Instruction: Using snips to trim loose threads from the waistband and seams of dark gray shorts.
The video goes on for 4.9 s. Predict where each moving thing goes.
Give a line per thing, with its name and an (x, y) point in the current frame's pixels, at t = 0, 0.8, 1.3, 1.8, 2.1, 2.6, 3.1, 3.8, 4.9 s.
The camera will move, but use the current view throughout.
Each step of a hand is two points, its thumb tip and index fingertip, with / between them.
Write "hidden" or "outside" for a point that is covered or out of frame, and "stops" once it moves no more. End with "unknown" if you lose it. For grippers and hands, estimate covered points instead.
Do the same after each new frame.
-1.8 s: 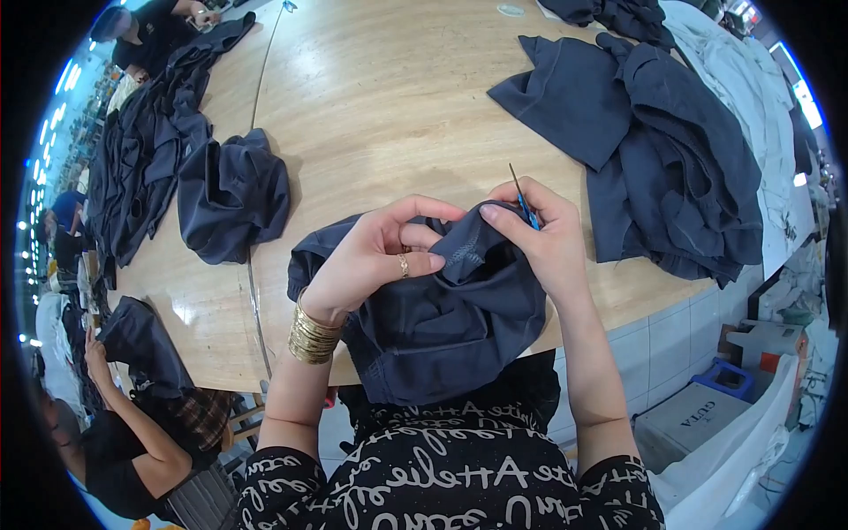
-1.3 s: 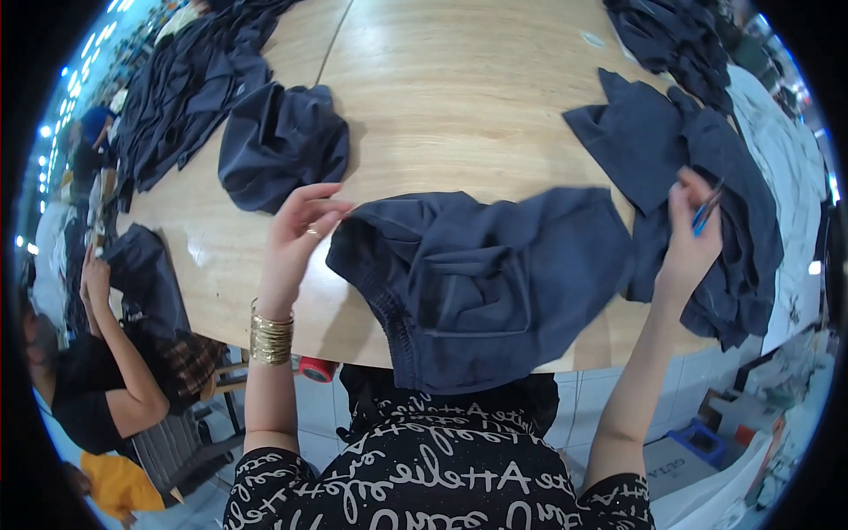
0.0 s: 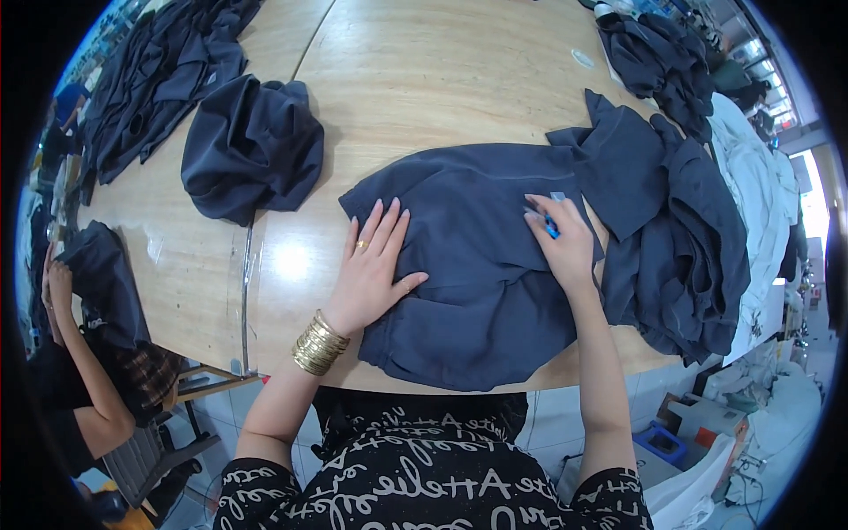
dark gray shorts: (470, 265) (474, 264) (481, 263) (456, 248) (455, 249) (458, 243) (490, 253) (495, 249) (500, 244)
blue thread snips: (549, 227) (628, 303) (678, 268) (636, 285) (619, 300) (496, 357) (573, 279) (457, 298) (438, 265)
left hand: (418, 271)/(406, 208) (371, 323)/(358, 321) (362, 258)/(350, 196) (342, 249)/(341, 223) (349, 257)/(350, 236) (386, 241)/(383, 257) (384, 235)/(390, 203) (383, 268)/(383, 239) (402, 246)/(399, 244)
right hand: (538, 216)/(540, 196) (611, 291)/(618, 290) (670, 247)/(666, 250) (623, 270)/(621, 267) (606, 284)/(603, 282) (466, 346)/(468, 326) (558, 282)/(568, 276) (460, 302)/(461, 286) (421, 267)/(428, 252)

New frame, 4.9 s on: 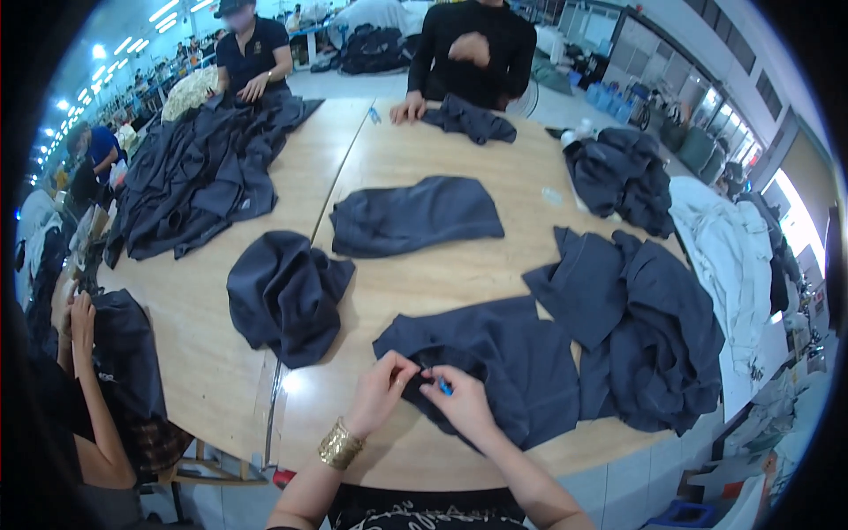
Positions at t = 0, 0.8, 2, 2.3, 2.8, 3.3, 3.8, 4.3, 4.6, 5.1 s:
blue thread snips: (439, 384) (435, 370) (457, 384) (440, 386) (440, 384) (456, 385) (447, 415) (473, 418) (468, 419) (459, 407)
left hand: (409, 369)/(407, 367) (419, 371)/(415, 369) (416, 363)/(412, 363) (413, 357)/(409, 357) (413, 358)/(410, 359) (417, 374)/(414, 367) (411, 360)/(413, 367) (430, 376)/(425, 374) (426, 387)/(422, 385) (416, 366)/(415, 370)
right hand: (425, 385)/(430, 374) (425, 371)/(438, 368) (440, 391)/(460, 380) (431, 389)/(447, 385) (431, 383)/(447, 383) (444, 382)/(454, 386) (436, 417)/(452, 408) (461, 421)/(481, 410) (457, 423)/(475, 408) (450, 410)/(467, 397)

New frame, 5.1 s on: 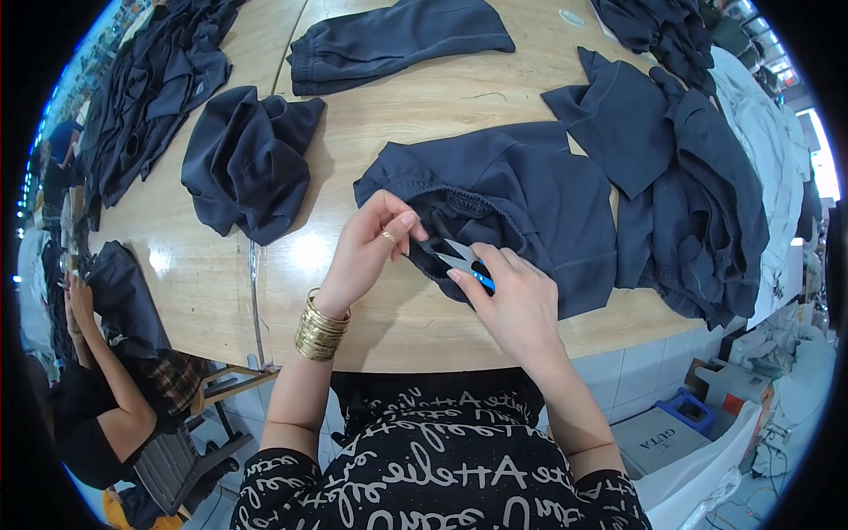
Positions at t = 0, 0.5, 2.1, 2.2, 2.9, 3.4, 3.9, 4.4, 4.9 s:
dark gray shorts: (501, 212) (497, 214) (477, 210) (477, 210) (490, 210) (498, 219) (513, 221) (519, 213) (533, 216)
blue thread snips: (470, 268) (455, 277) (470, 249) (458, 247) (450, 242) (468, 201) (450, 204) (481, 228) (516, 311)
left hand: (410, 216)/(410, 222) (391, 200)/(399, 205) (321, 272)/(323, 275) (333, 250)/(337, 253) (381, 186)/(371, 184) (365, 160)/(373, 169) (389, 194)/(384, 194) (403, 176)/(399, 176) (405, 161)/(414, 162)
right hand: (459, 273)/(480, 254) (444, 283)/(467, 264) (461, 249)/(472, 224) (456, 251)/(462, 227) (446, 246)/(450, 233) (455, 205)/(456, 176) (438, 207)/(434, 171) (474, 229)/(470, 207) (514, 302)/(505, 290)

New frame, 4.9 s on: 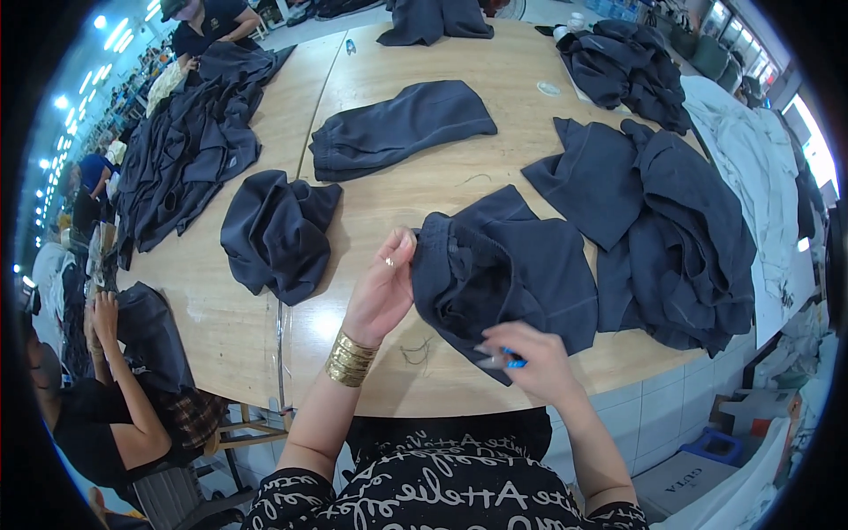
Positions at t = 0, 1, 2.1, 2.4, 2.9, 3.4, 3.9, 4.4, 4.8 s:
dark gray shorts: (504, 276) (500, 286) (475, 291) (476, 291) (475, 296) (480, 287) stops
blue thread snips: (504, 359) (529, 268) (676, 405) (658, 356) (620, 299) (479, 301) (507, 313) (503, 316) (499, 318)
left hand: (403, 239)/(410, 240) (425, 295)/(438, 254) (363, 295)/(367, 276) (364, 284)/(360, 276) (307, 435)/(310, 433) (420, 257)/(416, 249) (437, 293)/(448, 294) (444, 305)/(454, 304) unknown
right hand: (502, 352)/(492, 342) (495, 262)/(494, 275) (655, 425)/(663, 407) (642, 371)/(651, 352) (600, 303)/(609, 289) (465, 299)/(466, 287) (479, 314)/(489, 285) (485, 322)/(503, 306) (484, 325)/(500, 307)

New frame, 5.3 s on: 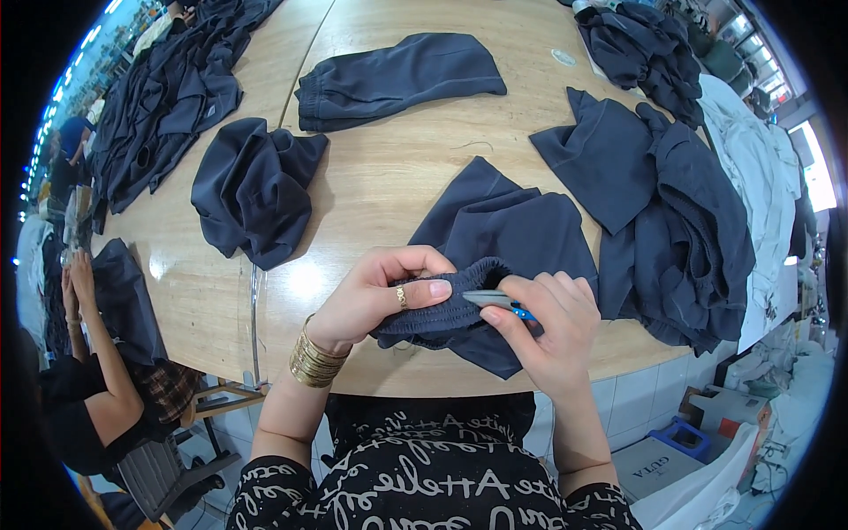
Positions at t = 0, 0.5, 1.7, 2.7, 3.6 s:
blue thread snips: (502, 303) (493, 338) (555, 324) (541, 318) (560, 331)
left hand: (445, 287)/(456, 287) (444, 242)/(456, 247) (433, 273)/(431, 264) (425, 280)/(417, 253) (450, 313)/(446, 258)
right hand: (484, 310)/(505, 291) (442, 323)/(453, 310) (521, 342)/(527, 348) (511, 305)/(511, 289) (537, 317)/(546, 314)

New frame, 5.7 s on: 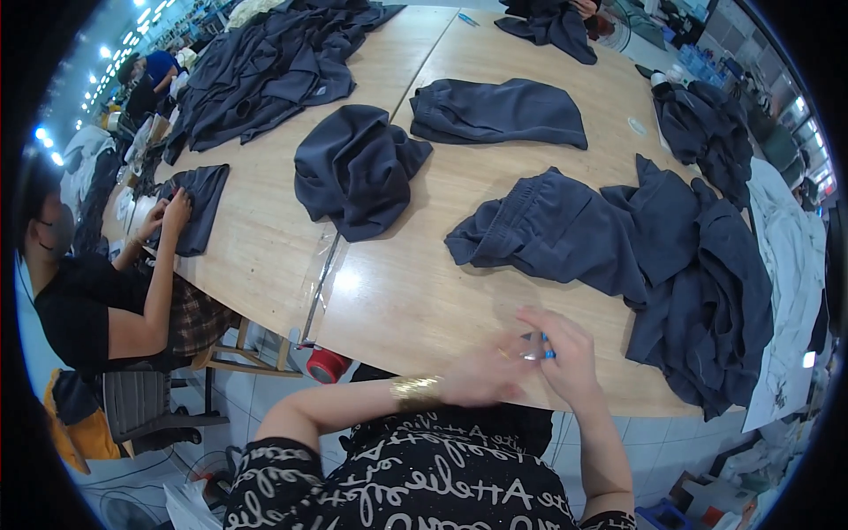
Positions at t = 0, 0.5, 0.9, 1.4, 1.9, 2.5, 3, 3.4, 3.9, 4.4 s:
dark gray shorts: (550, 236) (550, 236) (568, 258) (589, 315) (571, 288) (539, 286) (512, 295) (515, 304) (533, 303) (517, 339)
blue thread snips: (542, 348) (657, 314) (570, 320) (654, 337) (695, 285) (573, 311) (672, 363) (607, 332) (634, 264) (592, 311)
left hand: (516, 396)/(540, 365) (563, 390)/(580, 381) (540, 341)/(554, 316) (571, 276)/(587, 266) (531, 200)/(535, 210) (531, 250)/(536, 263) (463, 265)/(465, 267) (522, 330)/(521, 305) (498, 307)/(511, 257) (497, 272)/(519, 277)
right hand: (542, 343)/(524, 317) (637, 294)/(634, 285) (546, 313)/(568, 285) (648, 343)/(653, 322) (669, 302)/(672, 290) (556, 298)/(570, 282) (664, 349)/(662, 352) (585, 330)/(593, 304) (599, 258)/(606, 262) (573, 312)/(575, 317)

